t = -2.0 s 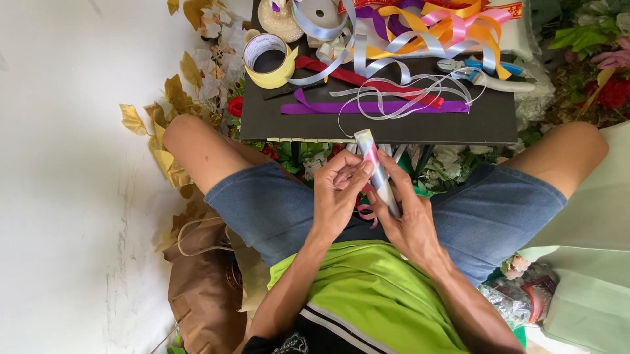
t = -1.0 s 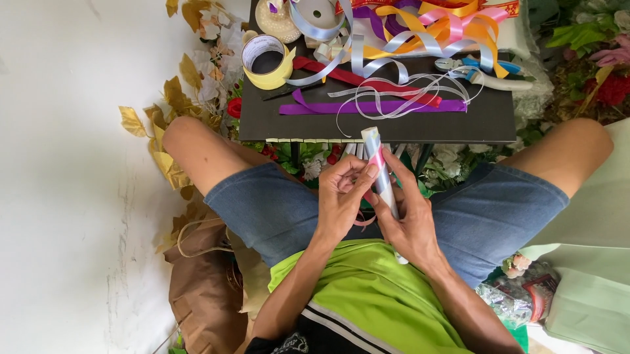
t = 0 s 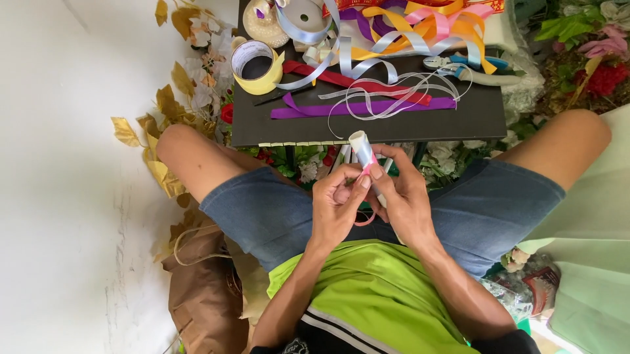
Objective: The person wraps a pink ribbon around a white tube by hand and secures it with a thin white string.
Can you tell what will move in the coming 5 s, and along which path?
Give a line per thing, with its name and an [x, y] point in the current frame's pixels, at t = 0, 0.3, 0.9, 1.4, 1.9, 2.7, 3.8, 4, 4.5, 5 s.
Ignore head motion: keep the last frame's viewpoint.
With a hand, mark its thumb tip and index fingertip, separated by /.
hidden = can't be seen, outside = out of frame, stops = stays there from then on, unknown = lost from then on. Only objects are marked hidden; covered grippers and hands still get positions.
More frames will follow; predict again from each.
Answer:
white tube with light blue spiral stripe: [376, 182] [367, 178] [371, 157] [372, 122] [375, 127] [383, 131] [378, 134] [376, 136] [380, 142] [378, 135]
pink satin ribbon strip: [367, 202] [362, 173] [378, 168] [344, 147] [349, 156] [358, 158] [362, 167] [360, 168] [365, 171] [361, 167]
left hand: [369, 174]/[373, 182] [362, 184]/[356, 144] [342, 171]/[340, 156] [322, 164]/[326, 157] [328, 163]/[331, 159] [336, 164]/[345, 170] [351, 179]/[345, 158] [350, 180]/[349, 161] [353, 188]/[360, 170] [352, 174]/[349, 151]
right hand: [377, 167]/[368, 147] [365, 180]/[368, 130] [394, 163]/[416, 120] [368, 154]/[366, 140] [351, 161]/[359, 163] [358, 160]/[370, 164] [363, 164]/[367, 172] [362, 165]/[369, 171] [363, 169]/[370, 172] [354, 163]/[360, 170]

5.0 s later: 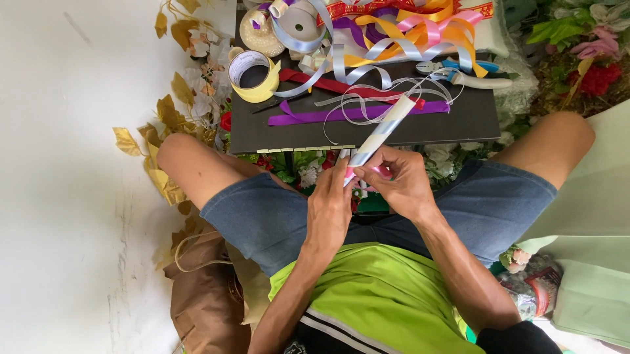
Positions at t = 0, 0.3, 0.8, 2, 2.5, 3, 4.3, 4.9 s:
white tube with light blue spiral stripe: [375, 141] [374, 145] [369, 154] [328, 115] [309, 46] [261, 29] [257, 8] outside
pink satin ribbon strip: [358, 172] [360, 173] [361, 176] [323, 143] [286, 84] [241, 64] [243, 58] [213, 37]
left hand: [350, 179]/[346, 156] [352, 183]/[349, 162] [353, 189]/[354, 168] [321, 151]/[330, 147] [293, 83]/[298, 105] [240, 75]/[244, 87] [244, 48]/[257, 65] [211, 40]/[227, 62]
right hand: [352, 168]/[357, 175] [353, 169]/[356, 176] [360, 171]/[362, 177] [581, 175]/[607, 192] unknown

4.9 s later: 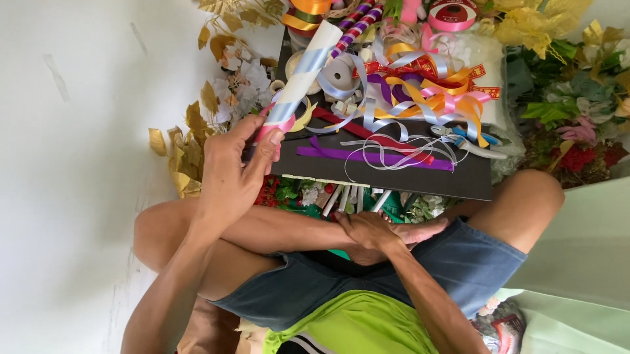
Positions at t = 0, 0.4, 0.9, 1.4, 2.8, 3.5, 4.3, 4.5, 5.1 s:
white tube with light blue spiral stripe: [292, 94] [293, 98] [302, 69] [317, 62] [352, 155] [355, 169] [355, 169] stops
pink satin ribbon strip: [276, 127] [275, 130] [284, 100] [296, 91] [357, 162] [366, 172] stops
left hand: [276, 132]/[282, 145] [273, 132]/[281, 145] [286, 100]/[291, 101] [302, 93]/[306, 91] [346, 166]/[352, 181] [350, 178]/[361, 177] [356, 178]/[363, 175] [356, 177]/[366, 176] [356, 176]/[362, 172]
right hand: [334, 217]/[352, 238] [334, 233]/[355, 259] [359, 259]/[350, 252] [353, 255]/[355, 259] [359, 158]/[364, 161] [370, 164]/[372, 167] stops

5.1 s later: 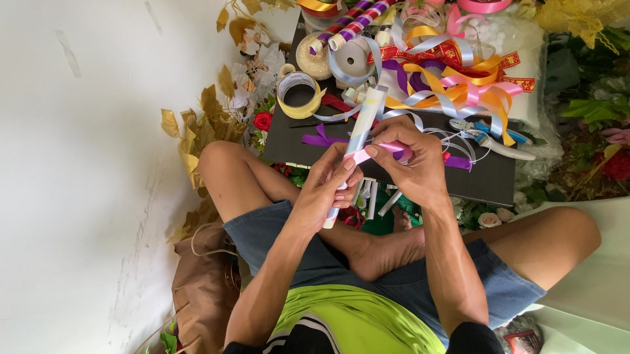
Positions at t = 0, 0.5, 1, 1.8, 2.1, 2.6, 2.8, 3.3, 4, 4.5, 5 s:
white tube with light blue spiral stripe: [352, 158] [351, 162] [349, 166] [348, 172] [346, 174] [345, 178] [345, 179] [343, 181] [330, 167] [344, 177] [345, 177]
pink satin ribbon strip: [362, 155] [362, 155] [361, 156] [362, 156] [360, 157] [360, 157] [359, 158] [359, 158] [332, 138] [354, 147] [355, 147]
left hand: [353, 161]/[361, 157] [349, 162]/[365, 161] [350, 163]/[363, 160] [348, 162]/[363, 163] [349, 162]/[361, 161] [347, 163]/[362, 166] [350, 163]/[361, 163] [350, 162]/[362, 164] [328, 148]/[341, 148] [345, 156]/[360, 155] [346, 156]/[355, 160]
right hand: [368, 147]/[371, 150] [371, 145]/[374, 148] [371, 145]/[374, 149] [370, 146]/[374, 148] [368, 146]/[371, 149] [367, 147]/[371, 150] [367, 147]/[369, 150] [366, 147]/[368, 151] [360, 139]/[347, 148] [349, 141]/[354, 147] [351, 144]/[356, 149]

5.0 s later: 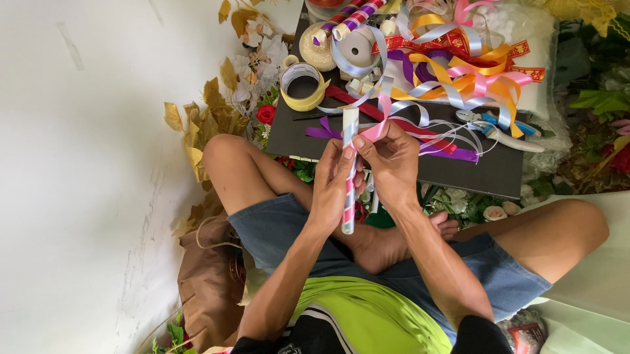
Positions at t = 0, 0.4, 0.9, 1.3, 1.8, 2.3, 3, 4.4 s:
white tube with light blue spiral stripe: [349, 171] [351, 176] [346, 176] [348, 183] [349, 185] [345, 187] [345, 187] [342, 202]
pink satin ribbon strip: [359, 141] [357, 143] [355, 141] [355, 145] [353, 152] [350, 153] [347, 164] [344, 186]
left hand: [350, 150]/[359, 153] [348, 150]/[363, 157] [348, 148]/[359, 157] [350, 151]/[363, 161] [347, 151]/[364, 157] [346, 150]/[359, 155] [343, 150]/[360, 155] [340, 150]/[359, 168]
right hand: [355, 137]/[360, 142] [354, 132]/[360, 137] [352, 137]/[357, 142] [362, 132]/[368, 139] [359, 135]/[363, 139] [356, 136]/[357, 139] [353, 140]/[358, 146] [354, 150]/[350, 131]

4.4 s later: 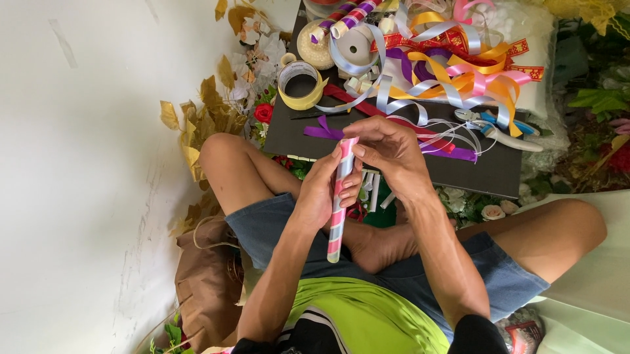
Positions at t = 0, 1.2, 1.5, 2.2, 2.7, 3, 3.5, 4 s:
white tube with light blue spiral stripe: [341, 201] [334, 212] [331, 224] [337, 231] [327, 214] [322, 209] [313, 212] [309, 225]
pink satin ribbon strip: [343, 185] [330, 223] [326, 232] [373, 192] [346, 173] [339, 173] [324, 171] [306, 236]
left hand: [338, 148]/[358, 166] [351, 157]/[359, 181] [363, 181]/[363, 205] [370, 193]/[371, 215] [352, 169]/[357, 187] [343, 171]/[350, 185] [328, 170]/[336, 187] [322, 181]/[331, 197]
right hand: [352, 148]/[348, 129] [356, 155]/[360, 153] [368, 178]/[372, 178] [389, 177]/[380, 171] [351, 171]/[343, 156] [347, 166]/[345, 150] [335, 162]/[331, 160] [327, 168]/[322, 177]

